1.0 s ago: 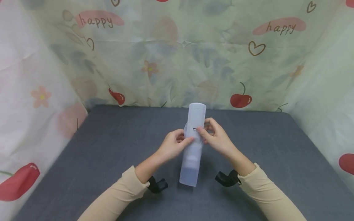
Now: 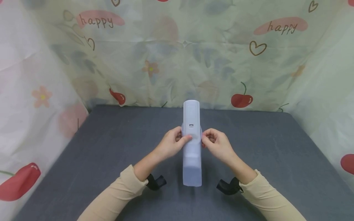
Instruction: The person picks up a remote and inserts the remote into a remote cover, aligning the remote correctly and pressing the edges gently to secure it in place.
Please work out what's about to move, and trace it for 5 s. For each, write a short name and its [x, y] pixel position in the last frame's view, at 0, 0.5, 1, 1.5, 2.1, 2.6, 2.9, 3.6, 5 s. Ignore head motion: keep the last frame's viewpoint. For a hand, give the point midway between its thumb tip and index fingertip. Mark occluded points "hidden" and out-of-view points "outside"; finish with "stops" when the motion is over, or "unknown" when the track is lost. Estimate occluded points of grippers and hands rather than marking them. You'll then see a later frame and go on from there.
white remote control: [192, 132] [192, 130] [190, 131] [194, 135] [203, 128] [199, 127] [200, 128] [200, 131] [193, 129]
translucent silicone remote cover: [192, 155] [194, 154] [190, 152] [192, 153] [198, 144] [194, 145] [194, 146] [198, 150] [194, 149]
right hand: [201, 137] [202, 132] [200, 134] [199, 123] [207, 115] [204, 115] [203, 116] [202, 119] [202, 131]

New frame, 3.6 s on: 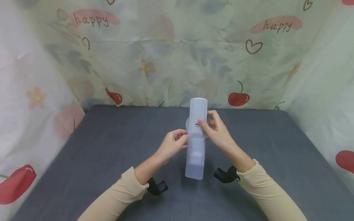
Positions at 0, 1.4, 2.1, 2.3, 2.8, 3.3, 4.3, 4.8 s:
left hand: [190, 133] [190, 130] [191, 130] [190, 132] [193, 136] [187, 132] [184, 127] [186, 125]
right hand: [199, 118] [200, 131] [201, 128] [201, 130] [199, 117] [203, 112] [198, 115] [197, 117]

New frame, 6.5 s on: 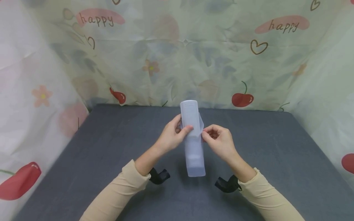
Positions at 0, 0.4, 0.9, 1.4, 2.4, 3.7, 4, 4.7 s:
white remote control: [192, 132] [193, 132] [194, 132] [194, 134] [199, 129] [194, 130] [195, 133] [192, 132]
left hand: [190, 120] [191, 120] [192, 120] [194, 122] [189, 128] [186, 126] [193, 126] [187, 119]
right hand: [201, 133] [202, 131] [202, 132] [202, 120] [205, 112] [199, 114] [198, 115] [200, 131]

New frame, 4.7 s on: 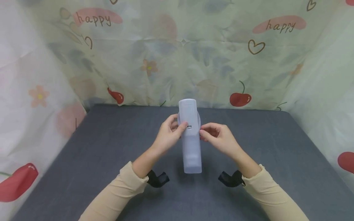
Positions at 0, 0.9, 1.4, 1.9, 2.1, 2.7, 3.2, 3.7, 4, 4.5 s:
white remote control: [190, 131] [190, 120] [200, 143] [199, 136] [195, 139] [192, 140] [192, 144] [191, 145] [191, 143] [191, 140]
translucent silicone remote cover: [191, 144] [191, 127] [199, 136] [199, 131] [194, 134] [192, 136] [192, 139] [191, 141] [191, 139] [191, 135]
left hand: [185, 118] [189, 123] [198, 143] [188, 131] [190, 127] [190, 128] [189, 131] [188, 131] [189, 130] [187, 127]
right hand: [199, 131] [199, 130] [202, 126] [204, 123] [200, 124] [201, 125] [202, 129] [203, 132] [201, 130] [193, 130]

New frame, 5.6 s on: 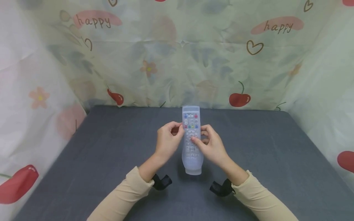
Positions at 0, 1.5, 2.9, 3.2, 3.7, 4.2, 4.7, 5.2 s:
white remote control: [192, 142] [192, 142] [187, 144] [186, 146] [185, 146] [186, 142] [191, 141] [190, 142]
translucent silicone remote cover: [192, 138] [191, 139] [188, 141] [187, 143] [185, 143] [186, 139] [191, 137] [190, 139]

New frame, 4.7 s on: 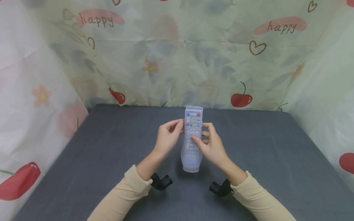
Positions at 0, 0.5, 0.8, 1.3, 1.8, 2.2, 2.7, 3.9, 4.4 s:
white remote control: [192, 141] [192, 141] [192, 142] [192, 141] [193, 142] [190, 141] [190, 141] [186, 144] [186, 141]
translucent silicone remote cover: [192, 137] [192, 138] [192, 139] [193, 138] [193, 139] [190, 138] [190, 138] [186, 141] [186, 138]
left hand: [185, 121] [185, 126] [185, 128] [186, 129] [192, 126] [189, 124] [189, 123] [187, 124] [186, 121]
right hand: [194, 131] [195, 131] [194, 132] [196, 131] [195, 130] [193, 131] [198, 125] [199, 133] [194, 129]

